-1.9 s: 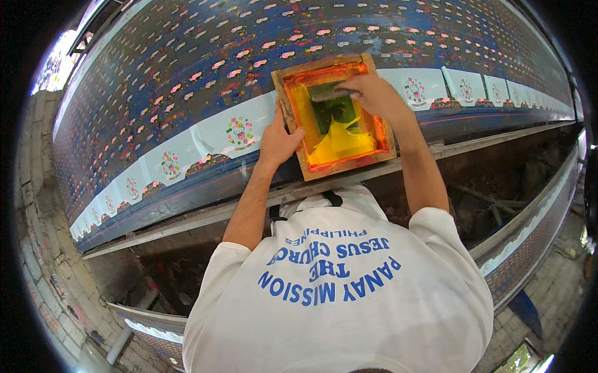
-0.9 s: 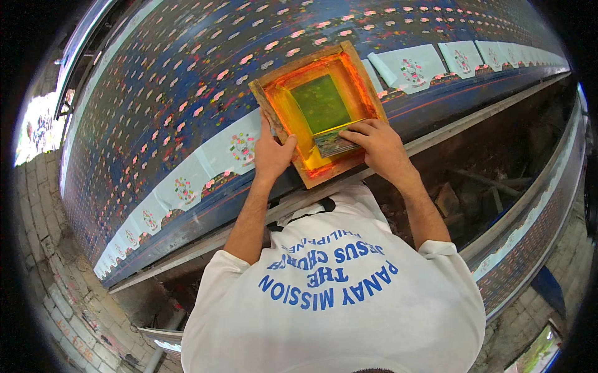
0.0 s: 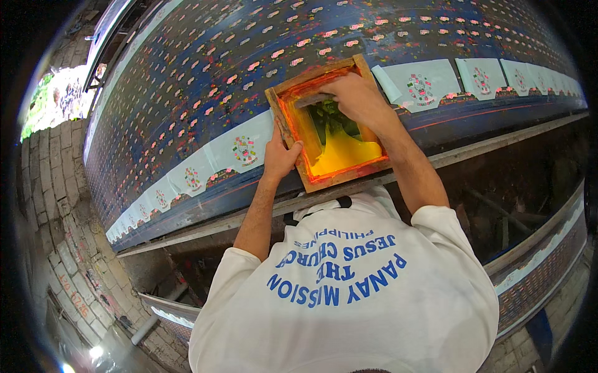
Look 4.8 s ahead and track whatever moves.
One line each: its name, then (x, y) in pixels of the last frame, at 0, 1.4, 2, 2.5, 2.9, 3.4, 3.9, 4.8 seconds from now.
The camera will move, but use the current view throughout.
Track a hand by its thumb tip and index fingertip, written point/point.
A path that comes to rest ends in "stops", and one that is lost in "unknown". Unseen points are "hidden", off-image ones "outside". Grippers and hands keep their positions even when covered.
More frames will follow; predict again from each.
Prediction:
wooden screen printing frame: (332, 123) (337, 121) (401, 98) (417, 99) (409, 99) (415, 101) stops
small ink-stained squeegee: (318, 98) (345, 152) (411, 133) (428, 132) (424, 122) (418, 110) (410, 72) (425, 128)
left hand: (299, 141)/(276, 116) (308, 137)/(280, 111) (365, 116)/(336, 83) (380, 114)/(353, 85) (381, 114)/(356, 85) (389, 113)/(359, 85) (393, 111)/(362, 82) (384, 112)/(356, 83)
right hand: (341, 100)/(324, 91) (372, 160)/(348, 145) (433, 141)/(417, 125) (443, 142)/(431, 125) (442, 123)/(427, 112) (438, 113)/(421, 102) (425, 77)/(411, 66) (446, 136)/(429, 121)

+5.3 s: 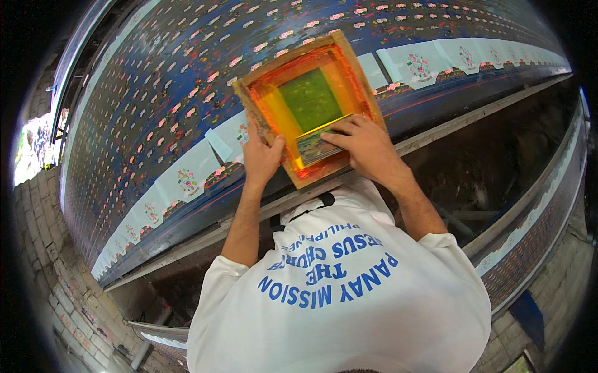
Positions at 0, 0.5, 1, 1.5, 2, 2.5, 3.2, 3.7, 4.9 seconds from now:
wooden screen printing frame: (312, 107) (340, 102) (335, 105) (338, 106) (343, 106) (342, 102) (415, 77) stops
small ink-stained squeegee: (322, 144) (352, 136) (335, 101) (350, 136) (337, 97) (353, 132) (429, 103) (433, 109) (418, 68)
left hand: (280, 134)/(247, 112) (305, 126)/(275, 101) (305, 127)/(277, 102) (310, 126)/(279, 102) (313, 125)/(281, 100) (310, 127)/(278, 102) (384, 93)/(354, 66) (385, 93)/(359, 64) (394, 92)/(361, 65)
right hand: (350, 148)/(326, 135) (369, 144)/(354, 129) (359, 100)/(340, 92) (371, 130)/(352, 124) (358, 98)/(339, 90) (377, 137)/(356, 123) (444, 110)/(432, 97) (446, 109)/(435, 101) (435, 71)/(418, 62)

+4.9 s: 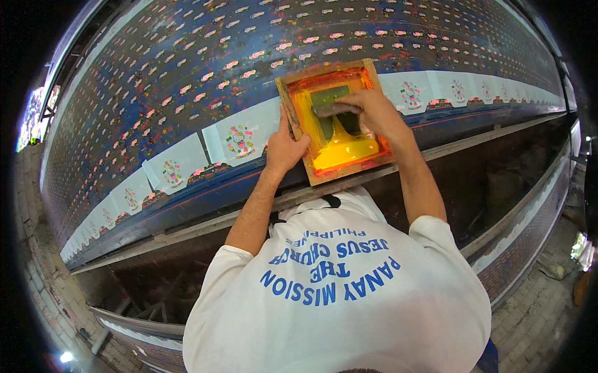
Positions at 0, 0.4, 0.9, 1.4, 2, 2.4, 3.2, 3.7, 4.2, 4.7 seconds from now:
wooden screen printing frame: (336, 121) (335, 118) (400, 101) (405, 103) (397, 105) (403, 104) (409, 103) (451, 96) (451, 97) (444, 95)
small ink-stained squeegee: (337, 108) (343, 147) (410, 130) (416, 131) (404, 101) (412, 110) (414, 131) (458, 121) (462, 121) (449, 77)
left hand: (306, 135)/(277, 105) (302, 137)/(274, 110) (367, 118)/(344, 82) (371, 117)/(351, 85) (376, 116)/(351, 86) (379, 114)/(353, 84) (379, 115)/(352, 86) (425, 106)/(408, 74) (428, 104)/(412, 77) (430, 104)/(416, 75)
right hand: (358, 110)/(339, 101) (368, 154)/(349, 140) (428, 137)/(415, 124) (428, 140)/(418, 127) (420, 103)/(406, 95) (427, 112)/(413, 104) (431, 136)/(418, 125) (468, 127)/(460, 115) (469, 128)/(462, 117) (459, 83)/(449, 74)

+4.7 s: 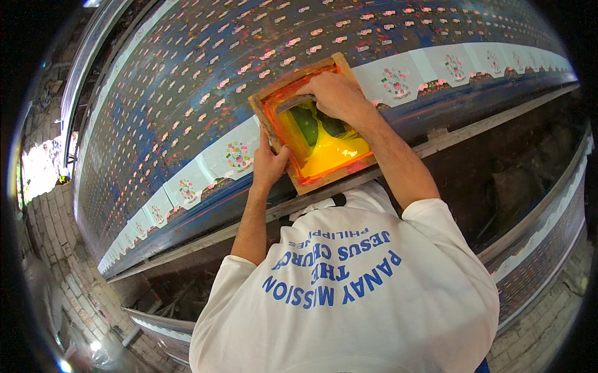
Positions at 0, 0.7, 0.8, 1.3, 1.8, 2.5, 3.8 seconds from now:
wooden screen printing frame: (315, 122) (320, 125) (321, 125) (320, 124) (347, 107) (391, 93) (396, 96)
small ink-stained squeegee: (297, 102) (306, 102) (307, 103) (331, 152) (361, 139) (407, 123) (386, 69)
left hand: (286, 146)/(260, 120) (295, 144)/(267, 125) (295, 144)/(268, 126) (296, 144)/(265, 123) (315, 134)/(283, 106) (355, 114)/(328, 88) (369, 112)/(335, 87)
right hand: (319, 100)/(302, 95) (332, 103)/(309, 97) (332, 101)/(308, 95) (356, 153)/(334, 145) (384, 144)/(364, 132) (422, 130)/(408, 116) (408, 75)/(388, 67)

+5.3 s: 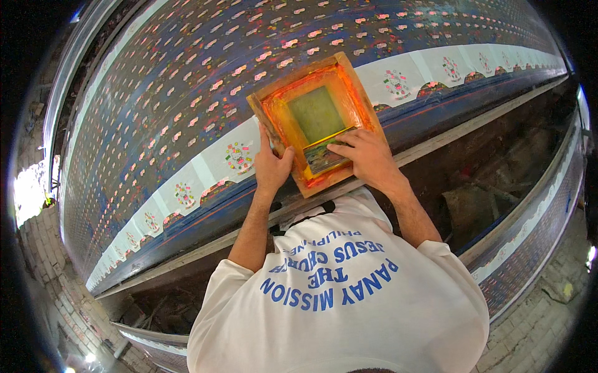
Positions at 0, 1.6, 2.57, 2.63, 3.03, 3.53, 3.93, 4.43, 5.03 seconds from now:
wooden screen printing frame: (319, 123) (322, 124) (322, 124) (330, 118) (390, 93) (391, 93) (385, 94) (387, 96) (390, 93)
small ink-stained squeegee: (329, 154) (330, 146) (341, 150) (348, 144) (408, 120) (411, 123) (400, 99) (384, 99) (403, 79)
left hand: (288, 148)/(257, 123) (294, 145)/(262, 119) (295, 146)/(262, 120) (302, 142)/(268, 113) (358, 113)/(327, 84) (360, 113)/(331, 87) (362, 110)/(333, 83) (357, 104)/(335, 89) (357, 101)/(339, 88)
right hand: (351, 158)/(332, 146) (357, 141)/(334, 135) (369, 152)/(347, 141) (376, 148)/(355, 135) (426, 127)/(412, 112) (426, 131)/(414, 117) (421, 102)/(403, 91) (400, 92)/(383, 90) (417, 81)/(399, 74)

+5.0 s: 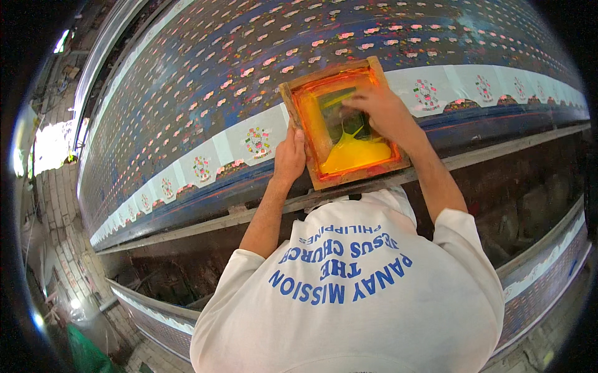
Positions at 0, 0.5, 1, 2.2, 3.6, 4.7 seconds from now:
wooden screen printing frame: (344, 122) (346, 125) (345, 123) (421, 103) (423, 108) (466, 95)
small ink-stained squeegee: (352, 108) (358, 150) (358, 155) (436, 139) (422, 95) (478, 125)
left hand: (300, 130)/(291, 115) (306, 131)/(295, 118) (317, 138)/(289, 115) (387, 120)/(360, 91) (399, 121)/(370, 90) (439, 110)/(411, 76)
right hand: (370, 110)/(348, 102) (383, 153)/(363, 141) (381, 162)/(362, 148) (449, 148)/(438, 131) (444, 101)/(426, 90) (491, 134)/(481, 118)

